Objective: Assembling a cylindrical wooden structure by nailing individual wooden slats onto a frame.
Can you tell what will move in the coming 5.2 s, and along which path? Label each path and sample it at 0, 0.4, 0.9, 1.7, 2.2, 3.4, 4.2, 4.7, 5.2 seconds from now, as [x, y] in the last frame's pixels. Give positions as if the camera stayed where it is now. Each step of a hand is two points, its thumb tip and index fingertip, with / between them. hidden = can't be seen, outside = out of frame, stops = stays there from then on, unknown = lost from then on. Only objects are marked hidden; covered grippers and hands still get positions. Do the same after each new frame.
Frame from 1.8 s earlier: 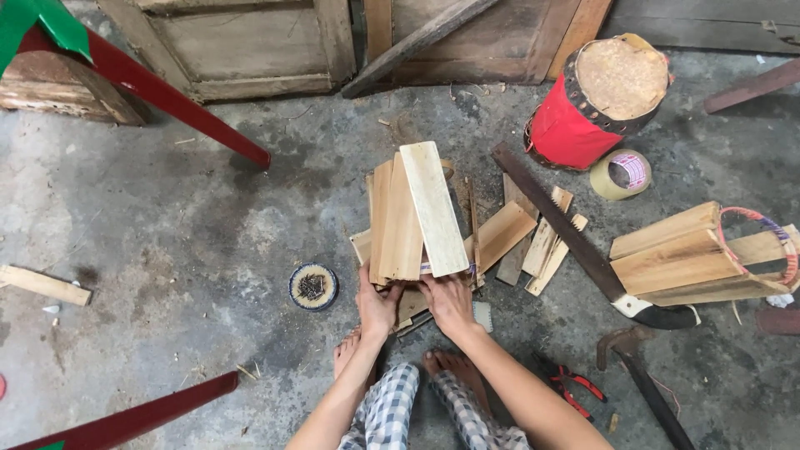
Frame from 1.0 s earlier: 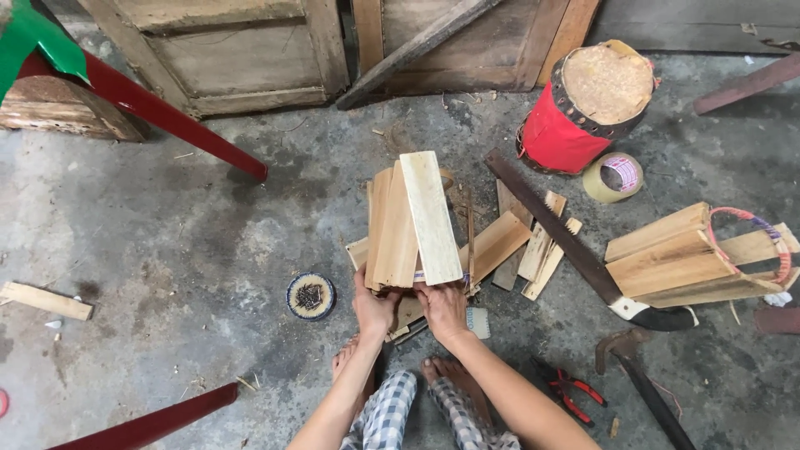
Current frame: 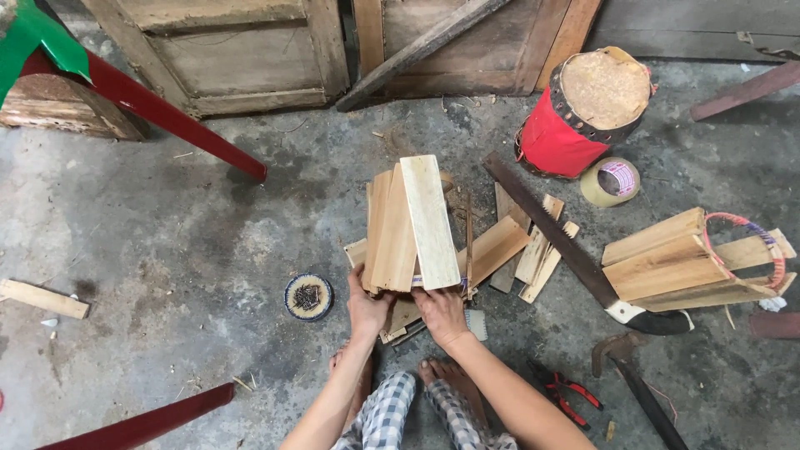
partly assembled wooden slat cylinder with hoops: [415, 233] [413, 232] [415, 232] [419, 230] [422, 226] [448, 187] [407, 223] [410, 234] [409, 232]
left hand: [396, 290]/[364, 264] [394, 298]/[384, 291] [393, 294]/[382, 290] [396, 291]/[382, 285] [395, 288]/[383, 283] [425, 241]/[413, 217] [390, 303]/[372, 296] [396, 303]/[389, 307] [394, 296]/[391, 302]
right hand: [416, 295]/[415, 295] [417, 296]/[416, 294] [417, 299]/[416, 294] [415, 297]/[418, 297] [410, 295]/[417, 286] [446, 237]/[448, 234] [421, 293]/[407, 270] [422, 293]/[419, 287] [423, 290]/[415, 278]

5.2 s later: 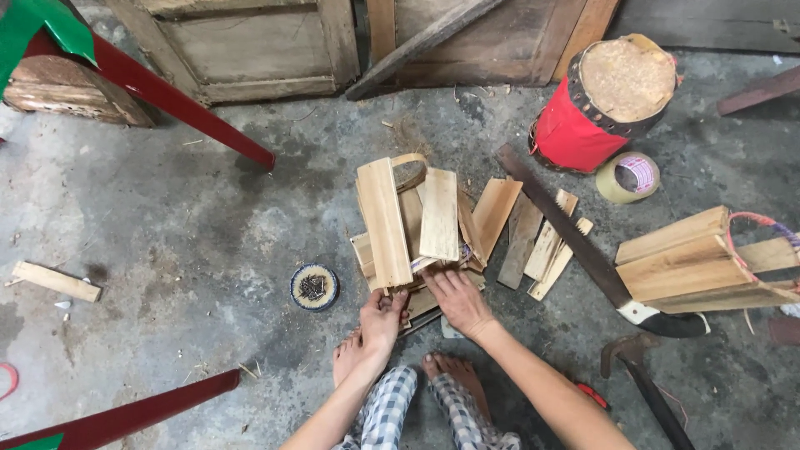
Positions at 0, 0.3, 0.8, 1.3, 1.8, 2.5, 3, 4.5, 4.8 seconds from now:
partly assembled wooden slat cylinder with hoops: [419, 228] [419, 227] [414, 230] [425, 227] [431, 224] [427, 223] [425, 231] [433, 242] [433, 243]
left hand: [402, 292]/[399, 298] [404, 295]/[394, 291] [399, 297]/[384, 284] [394, 289]/[385, 280] [401, 297]/[375, 291] [415, 287]/[420, 291] [414, 290]/[419, 296] [405, 295]/[408, 310] [404, 294]/[406, 308]
right hand: [432, 288]/[424, 275] [447, 288]/[434, 269] [438, 296]/[427, 282] [434, 293]/[427, 284] [437, 291]/[431, 276] [436, 298]/[428, 279] [488, 179]/[493, 145] [458, 203]/[444, 199] [460, 205]/[443, 198]

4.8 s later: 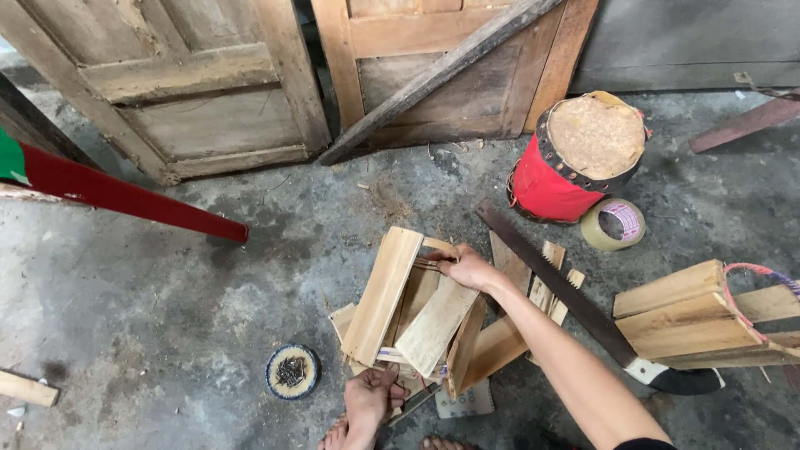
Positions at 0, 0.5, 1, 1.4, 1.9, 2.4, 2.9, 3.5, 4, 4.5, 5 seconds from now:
left hand: [391, 369]/[395, 384] [389, 371]/[394, 382] [390, 368]/[393, 383] [391, 365]/[393, 381] [391, 362]/[389, 383] [388, 366]/[389, 376] [358, 376]/[352, 369] [358, 370]/[328, 324] [360, 365]/[347, 342] [365, 356]/[350, 329] [358, 354]/[353, 338]
right hand: [443, 267]/[425, 260] [444, 267]/[427, 259] [444, 273]/[430, 262] [442, 273]/[461, 248] [414, 391]/[408, 354] [401, 372]/[402, 360] [396, 368]/[399, 364] [405, 361]/[399, 362] [388, 359]/[402, 355] [389, 360]/[398, 357] [378, 353]/[406, 344]

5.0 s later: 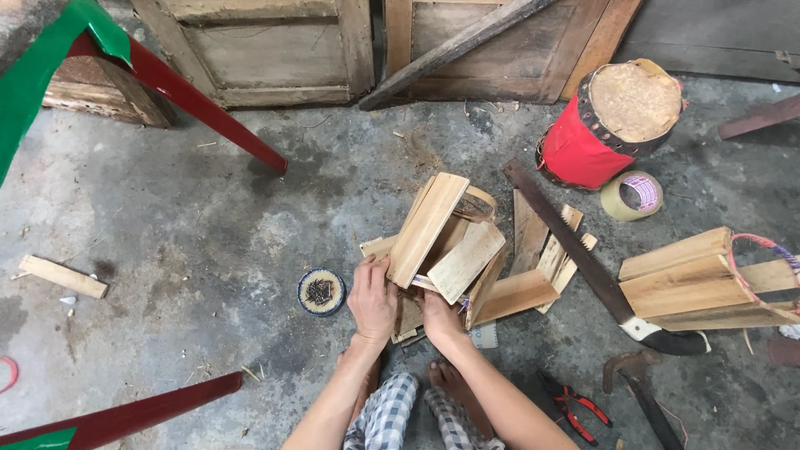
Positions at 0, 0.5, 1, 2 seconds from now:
partly assembled wooden slat cylinder with hoops: [450, 245] [455, 248] [450, 253] [424, 195]
left hand: [392, 278]/[390, 261] [398, 285]/[396, 249] [390, 288]/[395, 249] [363, 244]/[357, 210]
right hand: [403, 289]/[428, 287] [426, 309]/[423, 302] [530, 330]/[520, 324] [486, 234]/[496, 223]

